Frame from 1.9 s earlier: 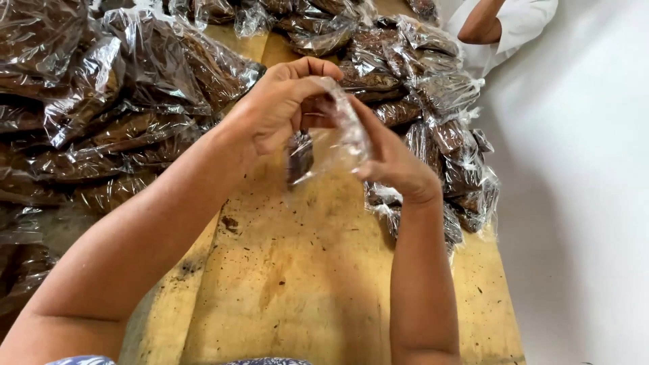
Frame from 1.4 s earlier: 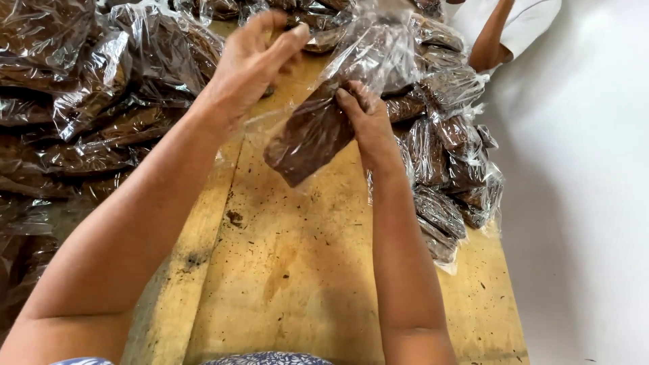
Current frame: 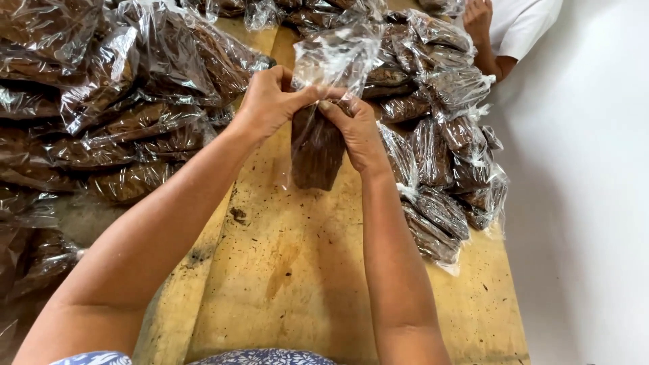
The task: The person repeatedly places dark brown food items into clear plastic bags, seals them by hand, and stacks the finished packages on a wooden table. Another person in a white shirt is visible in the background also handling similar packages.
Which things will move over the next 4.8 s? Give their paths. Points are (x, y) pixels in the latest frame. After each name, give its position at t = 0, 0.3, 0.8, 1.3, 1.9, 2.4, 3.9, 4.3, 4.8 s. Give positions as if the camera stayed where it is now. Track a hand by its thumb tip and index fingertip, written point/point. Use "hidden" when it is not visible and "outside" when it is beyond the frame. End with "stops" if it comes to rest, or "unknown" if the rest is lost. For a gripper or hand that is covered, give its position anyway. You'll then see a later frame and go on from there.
clear bag of dark brown pieces: (317, 142) (320, 144) (320, 155) (306, 131) (309, 168) (312, 172) (287, 185) stops
left hand: (320, 92)/(301, 91) (292, 66)/(308, 59) (323, 131)/(322, 117) (303, 71)/(286, 60) (330, 104)/(334, 112) (358, 129)/(337, 132) (313, 133)/(313, 146) (315, 143)/(311, 151) (315, 138)/(312, 148)
right hand: (321, 104)/(318, 94) (341, 101)/(340, 98) (355, 73)/(341, 79) (310, 135)/(307, 125) (324, 100)/(313, 83) (331, 80)/(319, 87) (268, 181)/(281, 148) stops

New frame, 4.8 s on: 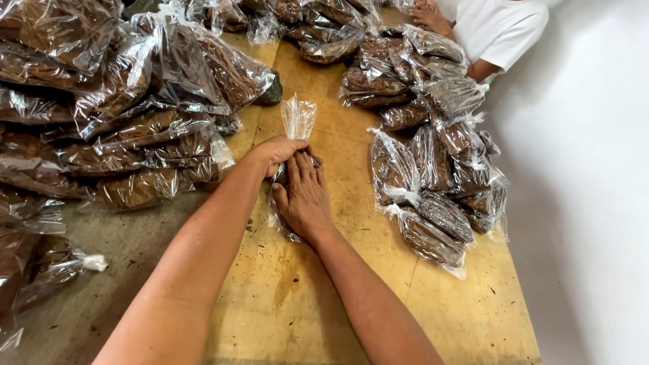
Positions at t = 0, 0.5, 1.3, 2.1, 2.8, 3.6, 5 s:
right hand: (273, 189)/(287, 154) (273, 189)/(289, 155) (278, 185)/(289, 156) (274, 190)/(291, 159) (275, 192)/(290, 161) (276, 189)/(293, 158) (293, 175)/(305, 150)

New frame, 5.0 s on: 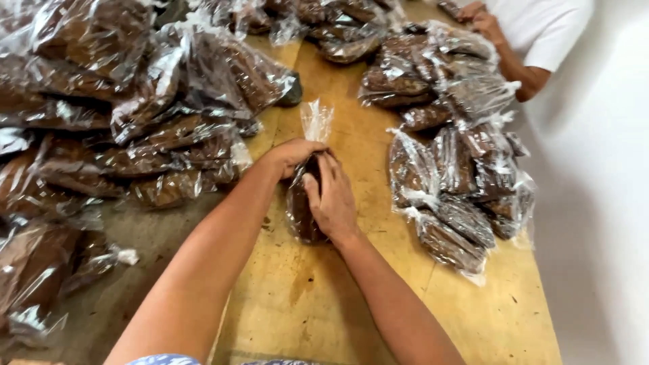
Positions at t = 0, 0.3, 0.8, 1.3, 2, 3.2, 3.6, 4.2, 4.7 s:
clear bag of dark brown pieces: (306, 201) (322, 200) (338, 222) (320, 195) (299, 192) (367, 166) (330, 225) (343, 169) (332, 144)
left hand: (329, 148)/(326, 155) (344, 145)/(335, 143) (382, 178)/(377, 185) (366, 151)/(363, 172) (350, 159)/(361, 156) (395, 134)/(394, 136) (369, 177)/(374, 167) (366, 117)/(360, 107) (344, 77)/(351, 66)
right hand: (304, 178)/(317, 153) (354, 132)/(347, 123) (361, 114)/(347, 122) (382, 96)/(382, 51) (364, 161)/(304, 119) (392, 157)/(381, 183) (345, 161)/(336, 174) (380, 109)/(375, 111) (354, 94)/(354, 82)

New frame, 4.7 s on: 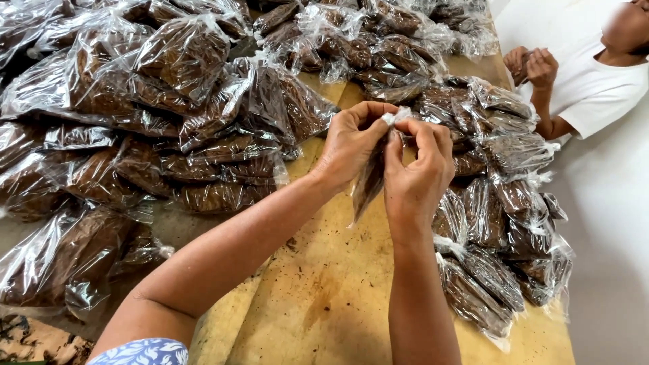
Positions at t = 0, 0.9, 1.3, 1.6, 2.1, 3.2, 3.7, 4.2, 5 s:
clear bag of dark brown pieces: (371, 177) (373, 176) (361, 182) (367, 178) (367, 191) hidden (144, 51) (171, 33) (171, 33)
left hand: (392, 121)/(398, 112) (396, 135)/(385, 93) (388, 148)/(399, 107) (386, 138)/(383, 100) (387, 145)/(375, 106) unknown
right hand: (398, 136)/(400, 126) (399, 142)/(400, 140) (385, 148)/(380, 143) (390, 143)/(388, 132) (395, 149)/(392, 143) (362, 186)/(370, 174) stops

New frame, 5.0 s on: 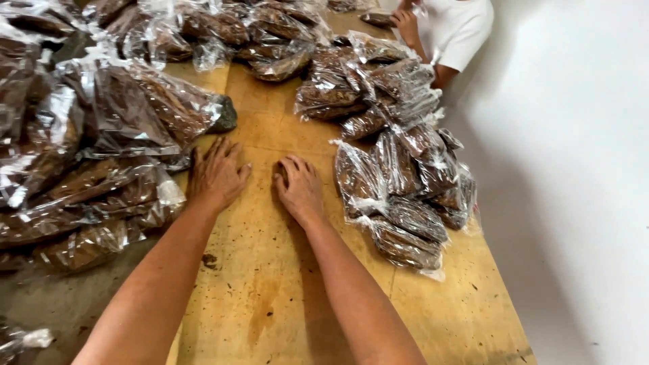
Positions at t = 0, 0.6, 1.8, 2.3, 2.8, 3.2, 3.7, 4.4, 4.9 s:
flat untied clear bag of brown pieces: (279, 67) (279, 67) (273, 71) (273, 142) (289, 171) (291, 181) (292, 194) (308, 189) (308, 189)
left hand: (248, 169)/(240, 147) (248, 171)/(239, 151) (245, 168)/(235, 147) (246, 170)/(238, 146) (246, 169)/(235, 147) (246, 169)/(237, 148) (245, 170)/(237, 149) (237, 173)/(231, 151) (202, 74)/(192, 33)
right hand: (277, 178)/(280, 164) (275, 177)/(277, 164) (277, 106)/(271, 94) (297, 184)/(290, 175) (251, 150)/(259, 130) (252, 166)/(259, 146) (258, 141)/(255, 135) (250, 141)/(243, 137) (259, 138)/(245, 127)

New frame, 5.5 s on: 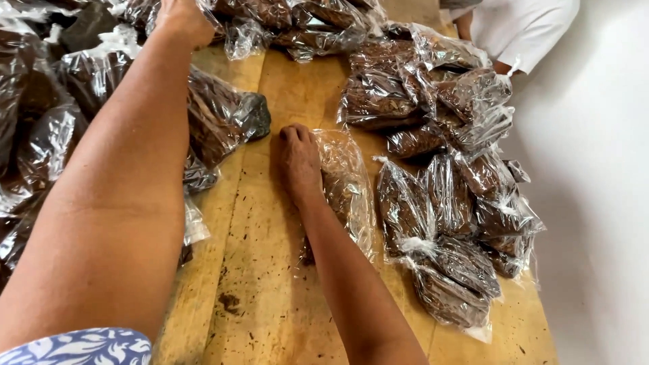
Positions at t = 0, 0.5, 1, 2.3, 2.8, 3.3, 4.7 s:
knotted clear bag bundle of brown pieces: (203, 18) (203, 18) (200, 20) hidden hidden hidden (347, 249)
left hand: (204, 35)/(194, 8) (197, 33)/outside (191, 41)/(178, 7) unknown
right hand: (289, 145)/(282, 138) (291, 148)/(283, 138) (292, 143)/(285, 133) (288, 145)/(285, 137) (285, 139)/(284, 135) (452, 130)/(429, 113) (407, 219)/(399, 207)

